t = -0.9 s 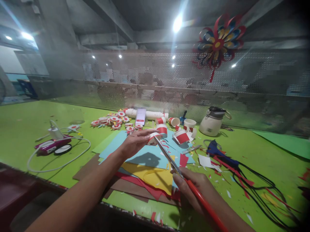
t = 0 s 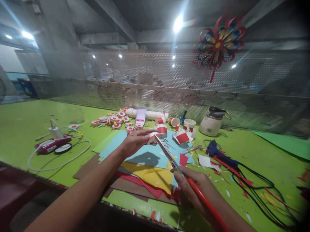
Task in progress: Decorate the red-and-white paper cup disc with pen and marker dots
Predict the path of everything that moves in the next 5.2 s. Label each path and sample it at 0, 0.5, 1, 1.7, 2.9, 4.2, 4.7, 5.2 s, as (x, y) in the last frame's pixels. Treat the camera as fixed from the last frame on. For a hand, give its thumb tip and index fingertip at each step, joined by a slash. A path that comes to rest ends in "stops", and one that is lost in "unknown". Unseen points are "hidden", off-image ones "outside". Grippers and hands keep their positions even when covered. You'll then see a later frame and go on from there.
left hand: (150, 137)/(158, 131) (151, 137)/(159, 131) (151, 139)/(157, 132) (152, 141)/(155, 127) (156, 145)/(158, 127) (146, 134)/(158, 132) (147, 136)/(158, 138) (147, 135)/(158, 141)
right hand: (172, 171)/(170, 183) (170, 173)/(172, 185) (169, 176)/(172, 184) (169, 176)/(174, 185) (172, 178)/(172, 178) (185, 180)/(177, 182) (185, 182)/(177, 188) (185, 181)/(176, 180)

